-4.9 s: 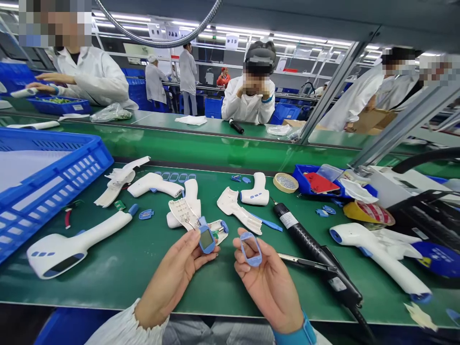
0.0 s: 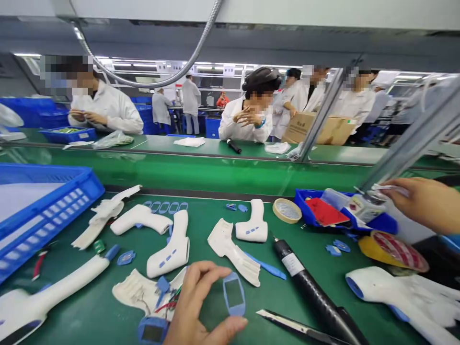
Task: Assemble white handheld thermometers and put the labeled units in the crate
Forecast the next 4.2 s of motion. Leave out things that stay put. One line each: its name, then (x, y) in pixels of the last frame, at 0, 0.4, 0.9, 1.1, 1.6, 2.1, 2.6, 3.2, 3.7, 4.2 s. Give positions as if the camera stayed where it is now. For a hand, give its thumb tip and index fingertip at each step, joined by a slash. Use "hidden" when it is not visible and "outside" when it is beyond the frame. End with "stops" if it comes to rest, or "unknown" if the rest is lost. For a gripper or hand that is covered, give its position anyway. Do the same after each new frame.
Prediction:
blue-framed clear screen cover: hidden (234, 304) (229, 305) (232, 309) (232, 309) (233, 309) (232, 310) (232, 314) (235, 317) (240, 335)
white wiping cloth: (388, 190) (262, 306) (251, 314) (244, 311) (246, 306) (250, 305) (257, 344) outside outside outside
right hand: (364, 181)/(368, 194) (261, 307)/(247, 301) (266, 319)/(245, 323) (262, 320)/(241, 318) (260, 311)/(244, 314) (263, 309)/(245, 302) (268, 340)/outside (287, 334)/(274, 328) (300, 330)/(285, 317) (254, 317)/(249, 304)

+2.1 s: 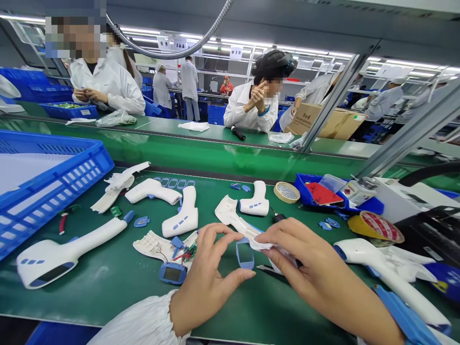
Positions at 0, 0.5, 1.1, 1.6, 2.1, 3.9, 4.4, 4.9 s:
blue-framed clear screen cover: (245, 253) (245, 253) (245, 255) (247, 257) (254, 265) (244, 262) hidden hidden
white wiping cloth: (263, 245) (267, 272) (299, 275) (311, 273) (272, 300) (393, 221) (377, 177) (377, 177)
left hand: (247, 266)/(243, 239) (247, 266)/(243, 239) (249, 268)/(244, 240) (250, 271)/(246, 242) (260, 288)/(250, 246) (243, 276)/(241, 246) unknown
right hand: (274, 248)/(259, 243) (276, 269)/(262, 275) (293, 265)/(282, 261) (304, 262)/(291, 255) (268, 249)/(261, 247) (395, 196)/(380, 197) (371, 171)/(372, 166) (368, 164)/(366, 165)

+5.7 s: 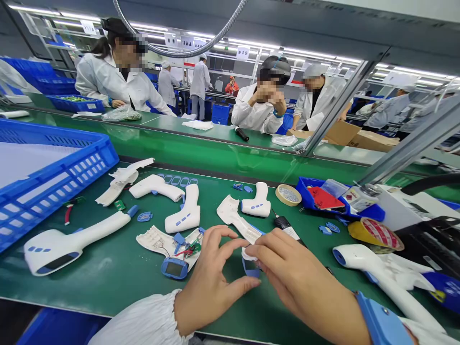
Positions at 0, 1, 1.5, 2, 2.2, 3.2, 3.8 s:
blue-framed clear screen cover: (251, 264) (251, 261) (251, 263) (249, 260) (249, 259) (237, 279) (241, 285)
white wiping cloth: (249, 254) (281, 288) (370, 233) (355, 198) (354, 205) stops
right hand: (266, 259)/(248, 261) (285, 278)/(271, 284) (370, 225)/(360, 219) (368, 182)/(369, 179) (366, 204)/(358, 200) (263, 305)/(257, 305) (261, 310)/(250, 312)

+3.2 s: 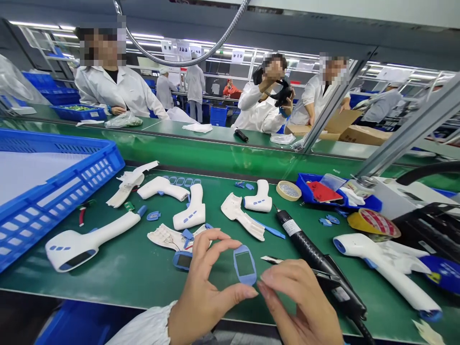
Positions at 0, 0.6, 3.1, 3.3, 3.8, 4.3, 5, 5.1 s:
blue-framed clear screen cover: (244, 265) (248, 270) hidden (289, 243) (234, 265) (232, 271) stops
white thermometer half shell with wired display: (179, 243) (179, 243) (220, 271) (221, 272) (222, 274) stops
left hand: (251, 284)/(239, 247) (256, 311)/(236, 245) (222, 282)/(219, 242) (223, 283)/(220, 244) (231, 291)/(229, 249) (232, 291)/(231, 250) (233, 284)/(232, 249) (234, 283)/(232, 248)
right hand: (269, 286)/(263, 283) (267, 290)/(257, 291) unknown

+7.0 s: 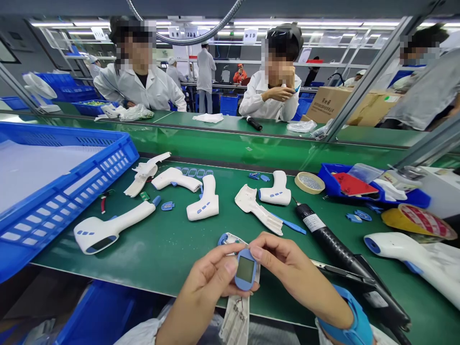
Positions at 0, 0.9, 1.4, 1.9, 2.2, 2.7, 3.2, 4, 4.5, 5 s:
blue-framed clear screen cover: (245, 269) (241, 269) (242, 276) (242, 272) (241, 268) (240, 267) (242, 273) (223, 247) (227, 241) (231, 235)
white thermometer half shell with wired display: (239, 278) (236, 278) (237, 279) (237, 276) (236, 273) (232, 272) (234, 274) (229, 255) (232, 246) (235, 236)
slim utility knife: (339, 272) (339, 272) (339, 272) (339, 272) (339, 272) (339, 272) (339, 272) (313, 262) hidden hidden
left hand: (239, 258)/(246, 246) (233, 253)/(244, 246) (242, 259)/(247, 257) (238, 259)/(247, 250) (238, 256)/(246, 247) (236, 258)/(246, 244) (240, 266)/(248, 255) (211, 226)/(217, 223) unknown
right hand: (250, 245)/(246, 255) (250, 252)/(244, 256) (249, 261)/(245, 268) (248, 256)/(247, 263) (247, 250)/(247, 260) (250, 254)/(238, 246) (251, 262)/(242, 260) (319, 262)/(311, 263) unknown

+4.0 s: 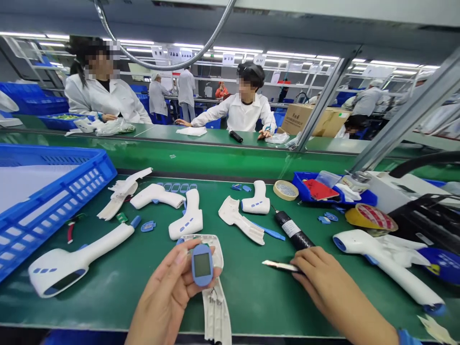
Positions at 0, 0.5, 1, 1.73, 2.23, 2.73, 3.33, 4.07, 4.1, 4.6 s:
blue-framed clear screen cover: (202, 265) (205, 259) (209, 252) (228, 255) (234, 267) (223, 264) (236, 295) (229, 277) stops
white thermometer half shell with wired display: (208, 273) (210, 263) (212, 253) (229, 261) (222, 275) (223, 270) (227, 278) (223, 270) (223, 270) (224, 274)

